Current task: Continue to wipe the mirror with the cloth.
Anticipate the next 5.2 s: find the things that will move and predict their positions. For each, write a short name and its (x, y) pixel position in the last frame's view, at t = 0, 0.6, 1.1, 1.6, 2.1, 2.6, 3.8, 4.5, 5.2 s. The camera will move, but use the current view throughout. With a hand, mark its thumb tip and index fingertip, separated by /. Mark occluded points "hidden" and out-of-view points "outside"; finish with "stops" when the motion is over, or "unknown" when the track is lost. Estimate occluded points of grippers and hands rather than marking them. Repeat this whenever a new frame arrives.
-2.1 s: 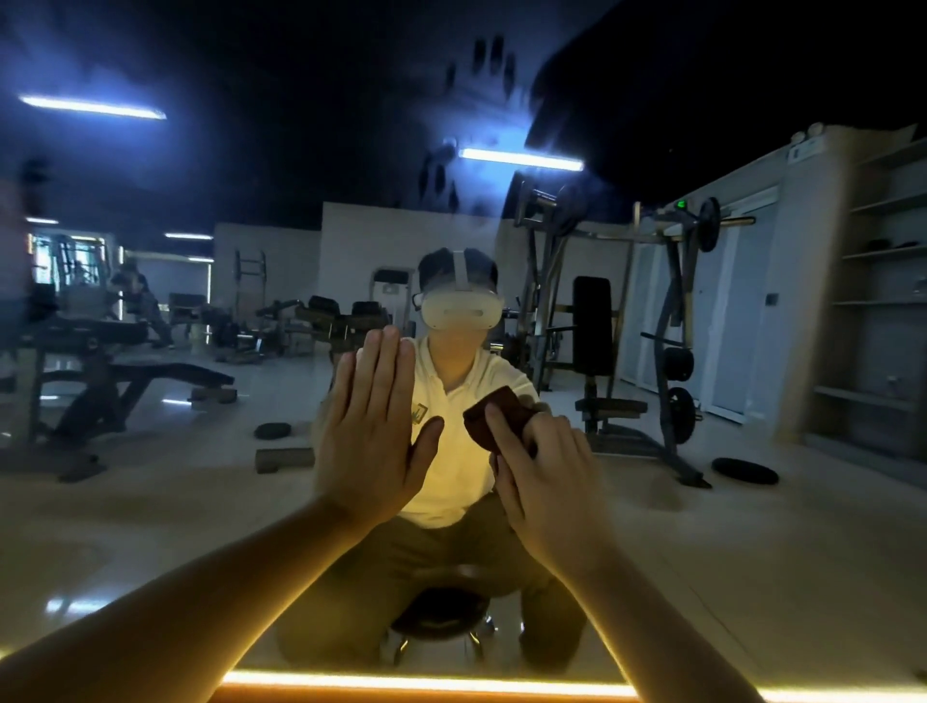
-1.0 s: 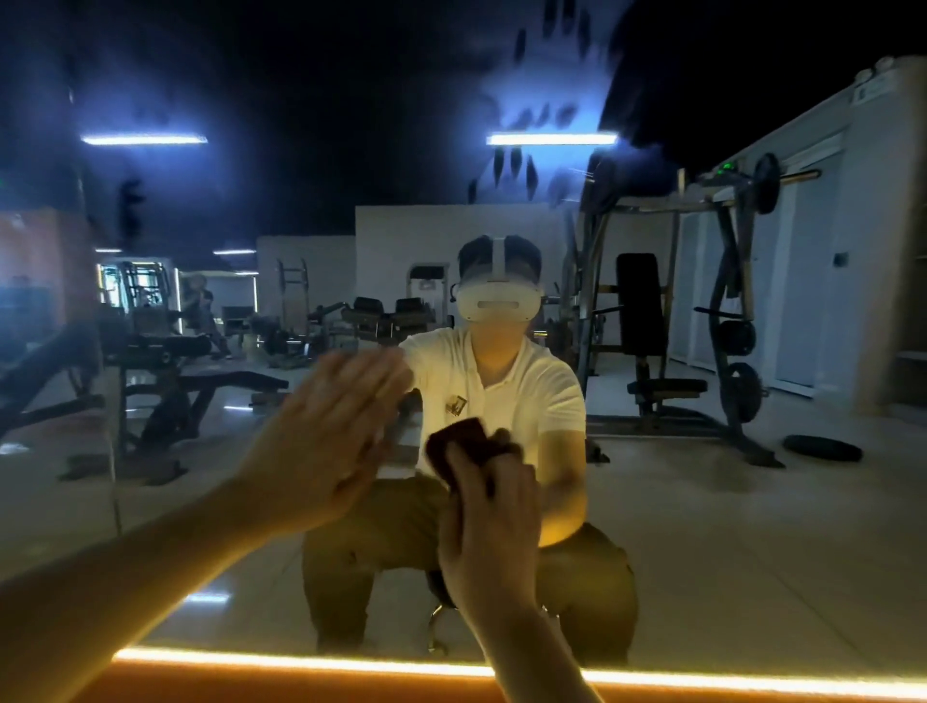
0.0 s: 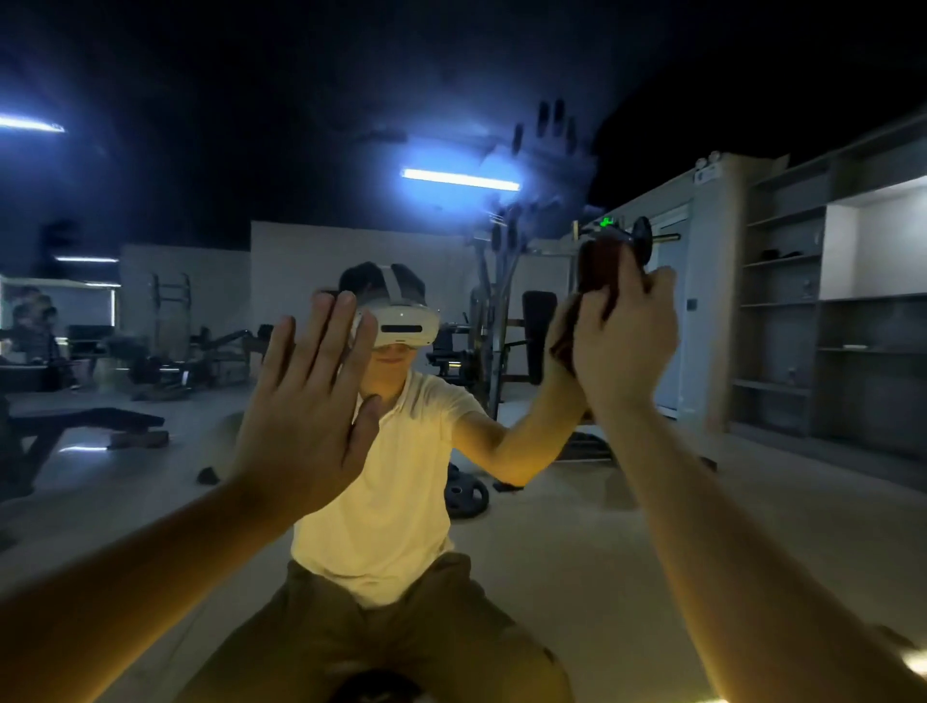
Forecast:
dark red-brown cloth: (605, 275) (635, 191) (609, 131) (578, 87) (457, 70) (423, 56) (267, 187) (413, 98) (488, 92)
left hand: (378, 390)/(359, 312) (392, 227)/(348, 141) (386, 211)/(353, 131) (429, 106)/(374, 24) (420, 129)/(377, 39) (383, 131)/(368, 50) (201, 157)/(190, 78) (224, 190)/(186, 104) (257, 231)/(185, 129)
right hand: (598, 283)/(625, 248) (639, 192)/(662, 162) (616, 129)/(638, 93) (575, 103)/(584, 63) (458, 75)/(458, 65) (419, 71)/(424, 74) (266, 225)/(254, 179) (414, 131)/(409, 86) (488, 115)/(498, 76)

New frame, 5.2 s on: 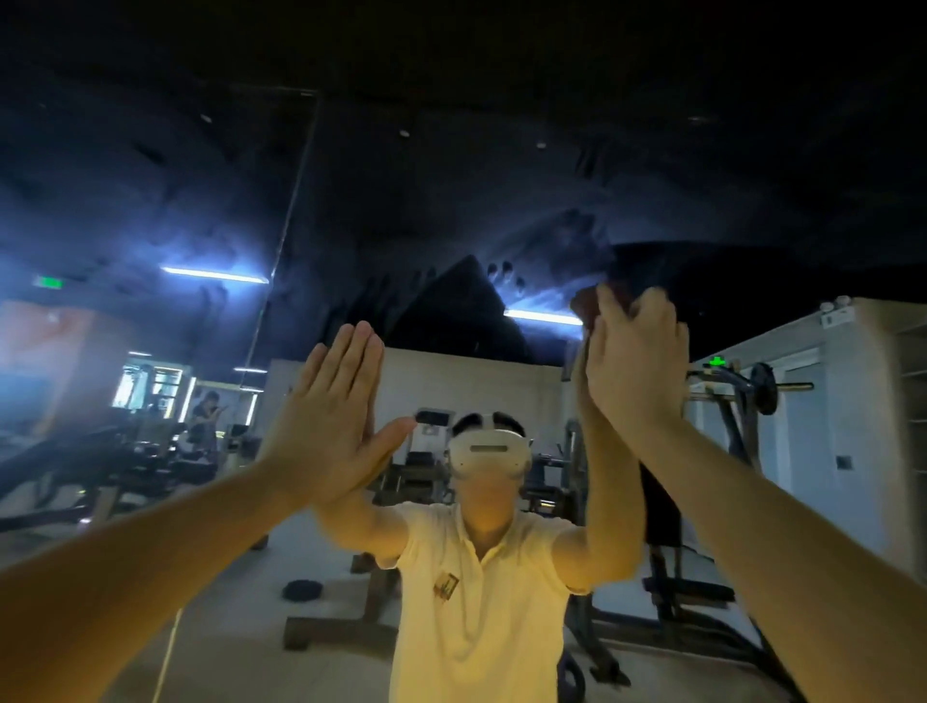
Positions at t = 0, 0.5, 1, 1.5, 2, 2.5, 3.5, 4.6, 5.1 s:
dark red-brown cloth: (600, 309) (372, 461) (292, 426) (291, 344) (286, 271) (329, 258) (191, 668) (301, 599) (169, 618)
left hand: (408, 413)/(372, 337) (278, 472)/(249, 380) (266, 427)/(239, 360) (231, 411)/(224, 339) (207, 399)/(207, 332) (192, 402)/(204, 333) (149, 597)/(137, 517) (161, 623)/(153, 538) (125, 632)/(142, 549)
right hand: (599, 327)/(608, 297) (379, 508)/(355, 455) (288, 477)/(275, 429) (290, 388)/(273, 335) (278, 309)/(266, 261) (331, 287)/(328, 236) outside/(174, 670) (287, 653)/(317, 586) (150, 670)/(182, 611)

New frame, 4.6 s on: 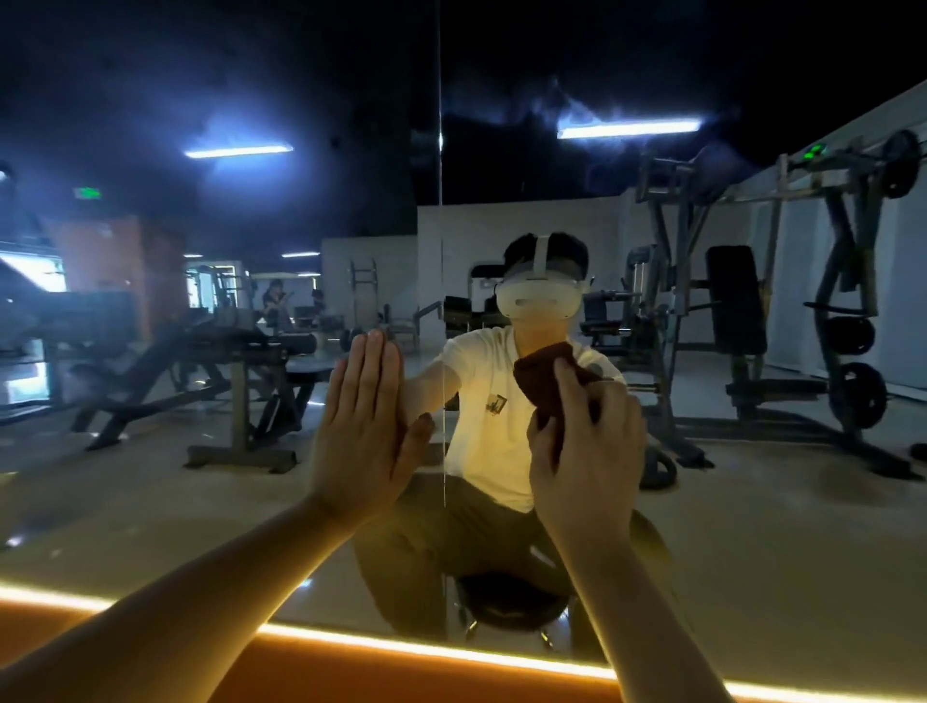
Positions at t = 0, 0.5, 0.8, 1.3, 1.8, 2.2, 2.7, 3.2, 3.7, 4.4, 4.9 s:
dark red-brown cloth: (549, 380) (431, 408) (371, 466) (371, 204) (361, 132) (313, 244) (269, 131) (244, 35) outside (290, 47) (363, 123)
left hand: (421, 414)/(387, 348) (392, 425)/(384, 357) (319, 405)/(312, 339) (287, 351)/(278, 284) (271, 247)/(237, 170) (236, 161)/(204, 88) (210, 145)/(195, 79) (189, 156)/(179, 90) (174, 171)/(150, 100) (140, 166)/(106, 99) (168, 224)/(129, 160)
right hand: (544, 425)/(567, 365) (432, 446)/(439, 401) (382, 513)/(363, 468) (394, 248)/(385, 193) (382, 159)/(354, 88) (322, 280)/(310, 225) (284, 168)/(275, 106) (252, 70)/(257, 5) (309, 6)/outside (289, 86)/(306, 26) (361, 134)/(390, 88)

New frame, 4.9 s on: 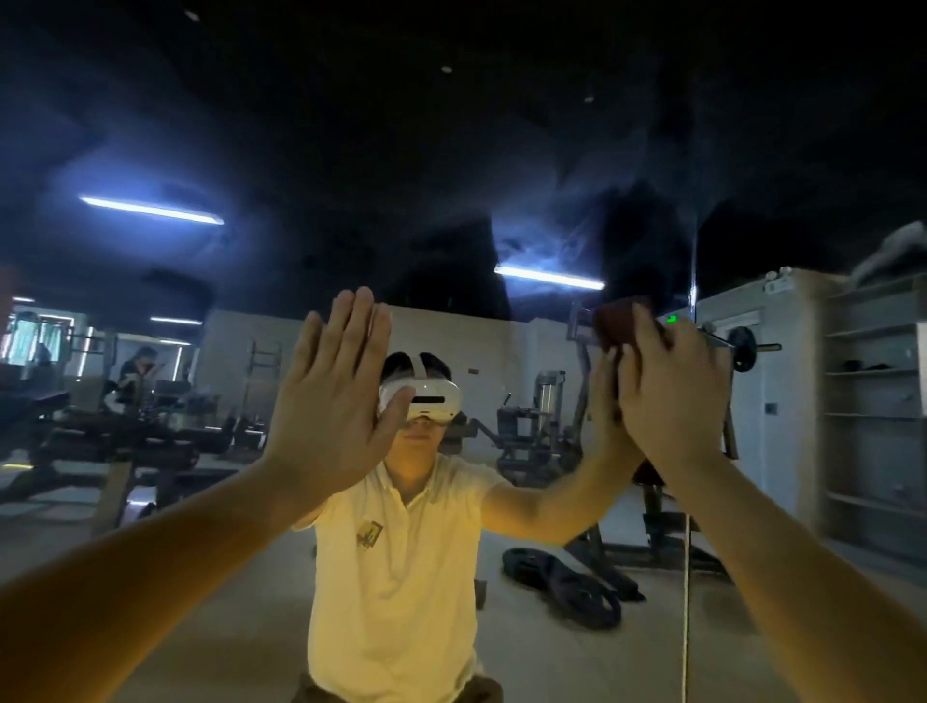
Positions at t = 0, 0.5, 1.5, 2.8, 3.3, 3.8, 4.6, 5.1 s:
dark red-brown cloth: (624, 328) (406, 431) (638, 551) (513, 620) (376, 602) (360, 542) (467, 465) (161, 409)
left hand: (405, 384)/(375, 310) (370, 432)/(353, 357) (370, 550)/(333, 469) (339, 645)/(325, 554) (93, 688)/(104, 570) (105, 523)/(87, 440) (91, 542)/(94, 454) (88, 376)/(85, 301)
right hand: (636, 341)/(655, 307) (419, 467)/(416, 413) (643, 573)/(662, 534) (511, 654)/(533, 607) (340, 630)/(396, 591) (362, 569)/(395, 520) (463, 483)/(500, 440) (165, 461)/(170, 396)

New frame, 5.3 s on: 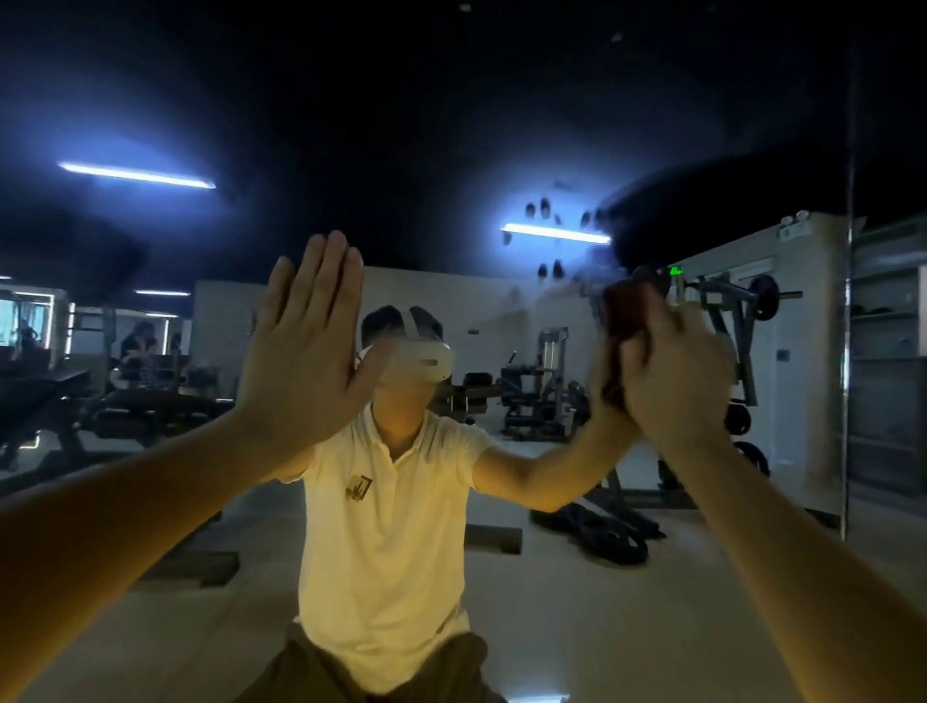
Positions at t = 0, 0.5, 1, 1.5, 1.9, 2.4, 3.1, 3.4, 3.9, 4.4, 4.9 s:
dark red-brown cloth: (629, 316) (395, 287) (618, 204) (714, 193) (479, 164) (632, 145) (582, 281) (668, 120) (663, 135) (538, 143) (352, 162)
left hand: (386, 332)/(347, 250) (367, 262)/(357, 199) (419, 251)/(398, 179) (485, 207)/(445, 124) (457, 174)/(448, 123) (479, 178)/(465, 109) (486, 179)/(463, 108) (484, 184)/(462, 111) (485, 200)/(466, 118) (340, 177)/(305, 113) (308, 167)/(302, 106)
right hand: (638, 328)/(655, 292) (395, 333)/(401, 283) (607, 210)/(622, 211) (735, 191)/(737, 192) (473, 184)/(473, 170) (626, 150)/(625, 163) (587, 291)/(589, 269) (669, 118)/(675, 114) (657, 160)/(679, 120) (545, 163)/(545, 137) (343, 195)/(353, 155)

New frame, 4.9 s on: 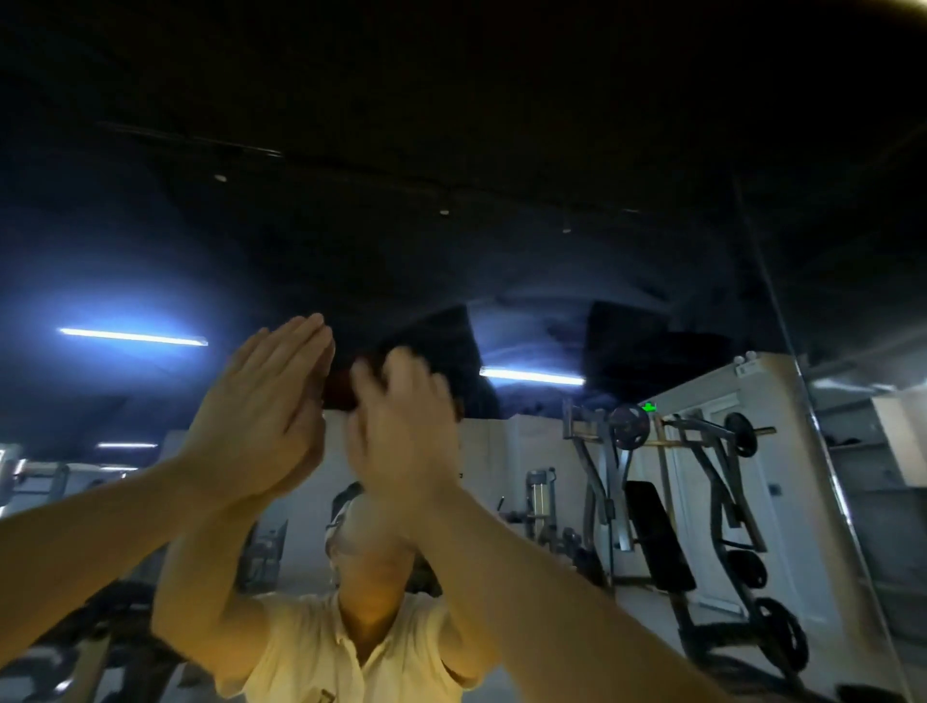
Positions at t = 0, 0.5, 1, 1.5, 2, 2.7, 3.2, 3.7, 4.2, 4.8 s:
dark red-brown cloth: (362, 381) (384, 307) (415, 274) (291, 364) outside outside (169, 681) outside outside outside
left hand: (322, 387)/(319, 333) (259, 397)/(262, 327) (202, 399)/(196, 328) (151, 455)/(136, 374) (58, 619)/(46, 525) outside outside outside outside outside
right hand: (352, 411)/(364, 374) (371, 329)/(390, 298) (404, 291)/(421, 263) (286, 389)/(287, 360) outside outside outside/(182, 635) outside outside outside

